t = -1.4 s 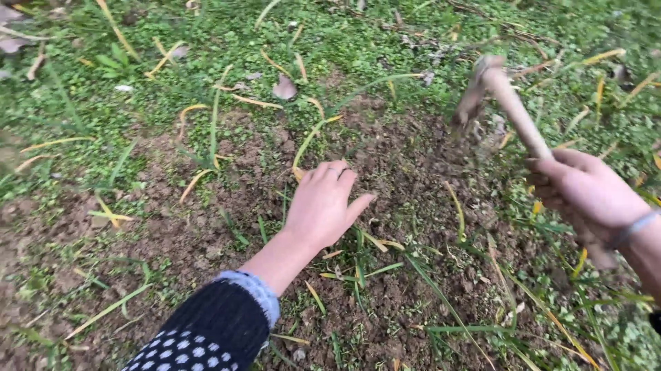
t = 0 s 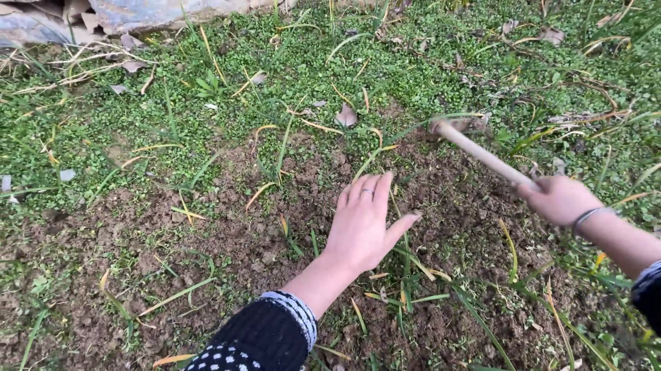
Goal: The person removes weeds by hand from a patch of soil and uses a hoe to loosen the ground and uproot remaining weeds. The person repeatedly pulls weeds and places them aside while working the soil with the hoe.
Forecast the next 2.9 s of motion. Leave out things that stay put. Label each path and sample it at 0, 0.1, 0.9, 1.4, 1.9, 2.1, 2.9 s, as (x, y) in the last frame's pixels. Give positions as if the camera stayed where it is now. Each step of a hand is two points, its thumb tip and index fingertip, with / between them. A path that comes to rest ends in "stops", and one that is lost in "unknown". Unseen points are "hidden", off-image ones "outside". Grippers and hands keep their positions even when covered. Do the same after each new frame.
small wooden-handled hoe: (494, 162) (499, 149) (524, 171) (485, 224) (491, 258) (480, 244) outside
left hand: (419, 213)/(390, 172) (425, 216)/(397, 174) (413, 248)/(394, 206) (367, 262)/(374, 227) (342, 298)/(349, 260) (373, 313)/(382, 281) outside
right hand: (511, 186)/(521, 207) (520, 178)/(526, 200) (521, 221)/(516, 249) (514, 273)/(507, 294) (498, 299)/(512, 329) (467, 237)/(468, 249) outside

